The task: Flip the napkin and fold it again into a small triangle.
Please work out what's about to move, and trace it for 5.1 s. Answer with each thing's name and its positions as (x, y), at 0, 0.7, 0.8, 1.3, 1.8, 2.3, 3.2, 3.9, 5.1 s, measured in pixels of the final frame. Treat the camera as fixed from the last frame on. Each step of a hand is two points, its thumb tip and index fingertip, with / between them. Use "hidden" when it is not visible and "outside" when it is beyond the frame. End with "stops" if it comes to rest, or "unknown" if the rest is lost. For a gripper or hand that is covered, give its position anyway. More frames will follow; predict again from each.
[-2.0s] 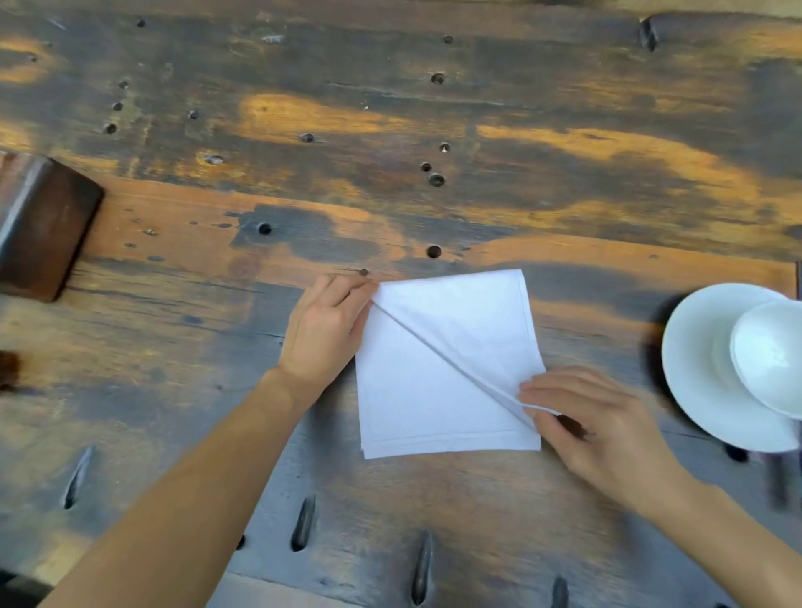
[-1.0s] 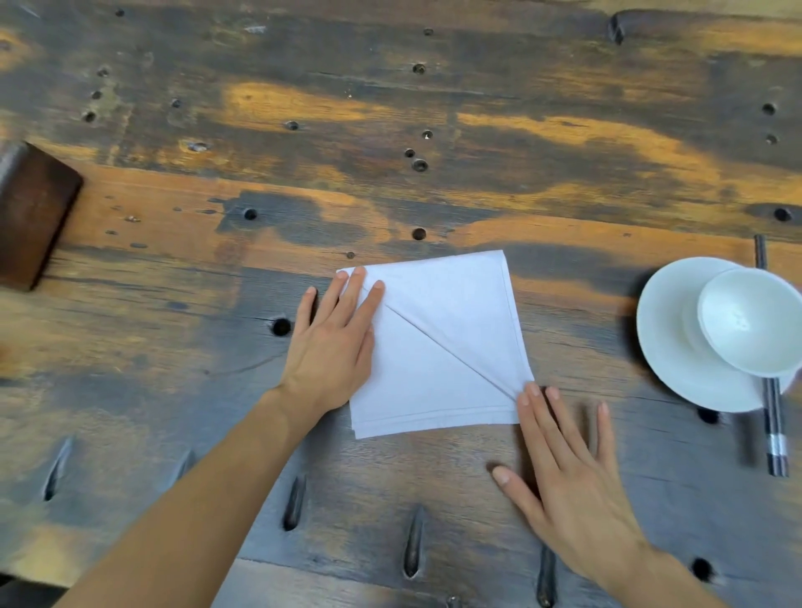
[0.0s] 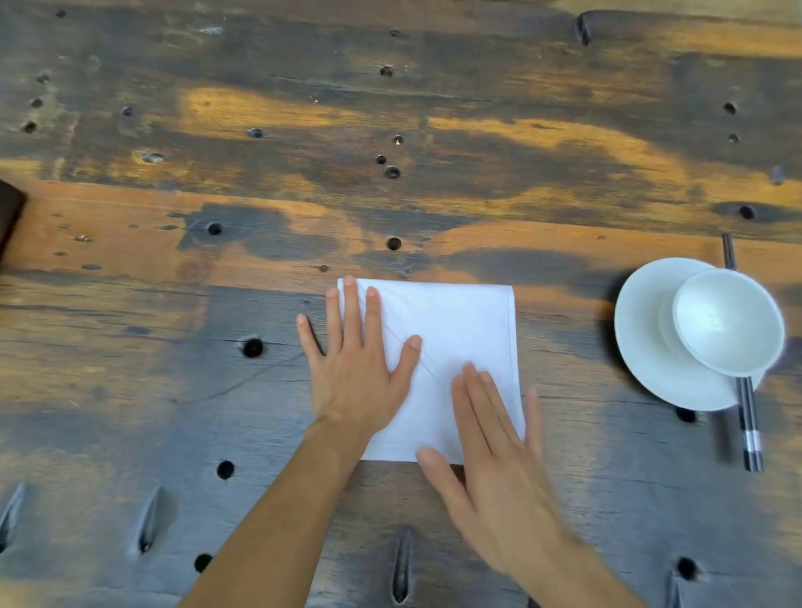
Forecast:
white cloth napkin: (429, 370) (425, 369) (424, 370) (428, 367) (431, 369) (430, 367) (443, 369) (418, 372) (423, 343)
left hand: (411, 336)/(368, 289) (405, 334)/(376, 286) (406, 334)/(377, 287) (393, 330)/(372, 285) (399, 331)/(374, 286) (408, 330)/(372, 282) (401, 349)/(374, 282) (401, 330)/(374, 281) (394, 365)/(400, 318)
right hand: (426, 442)/(459, 381) (445, 327)/(484, 278) (442, 323)/(484, 277) (400, 424)/(446, 360) (420, 462)/(481, 406) (416, 460)/(468, 402) (363, 329)/(391, 273) (428, 345)/(458, 297) (398, 400)/(432, 342)

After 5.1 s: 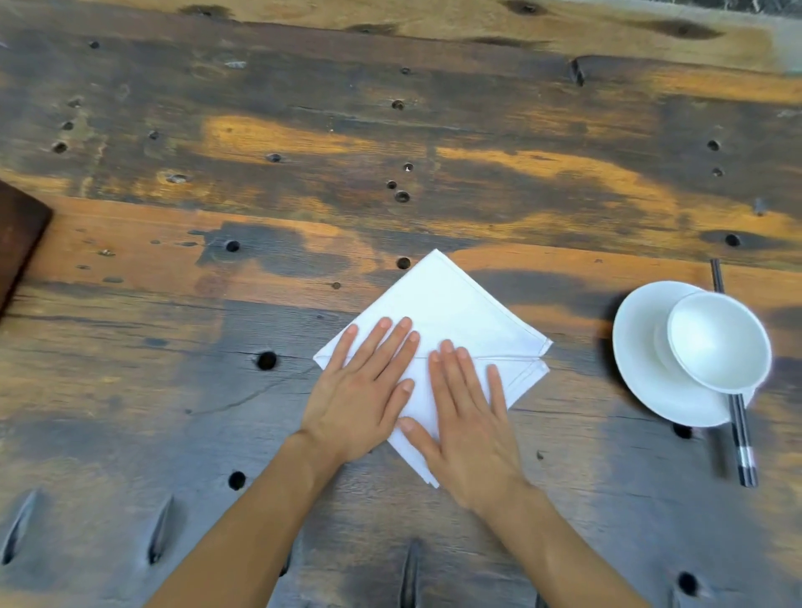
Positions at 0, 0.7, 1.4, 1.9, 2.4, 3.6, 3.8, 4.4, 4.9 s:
white cloth napkin: (431, 359) (434, 358) (439, 357) (442, 356) (445, 347) (438, 317) (435, 316) (438, 312) (441, 308)
left hand: (403, 380)/(409, 335) (405, 379)/(408, 333) (419, 464)/(423, 440) (433, 473)/(430, 445) (433, 424)/(427, 416) (398, 304)/(379, 318) (391, 303)/(369, 325) (395, 292)/(355, 314) (390, 289)/(373, 286)
right hand: (408, 414)/(440, 357) (461, 399)/(502, 341) (468, 454)/(461, 440) (464, 449)/(465, 432) (470, 425)/(463, 416) (476, 301)/(496, 323) (473, 302)/(495, 323) (478, 302)/(494, 303) (498, 301)/(502, 294)

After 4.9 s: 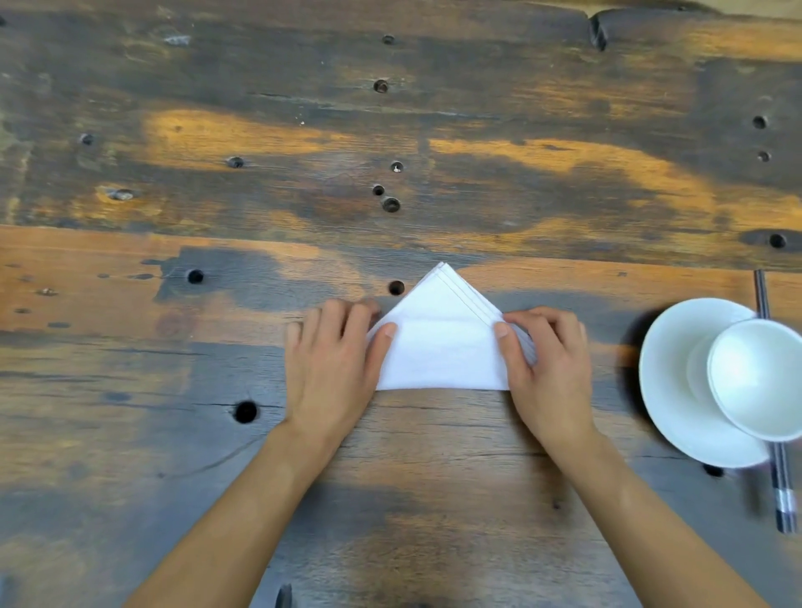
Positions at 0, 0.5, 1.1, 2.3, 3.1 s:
white cloth napkin: (441, 340) (457, 330) (441, 334) (465, 336) (538, 396)
left hand: (381, 323)/(362, 317) (424, 362)/(431, 309) (359, 346)/(352, 295) (431, 433)/(400, 388) (604, 553)/(573, 508)
right hand: (507, 329)/(511, 318) (397, 375)/(417, 312) (482, 372)/(508, 311) (499, 381)/(539, 327) (549, 359)/(559, 295)

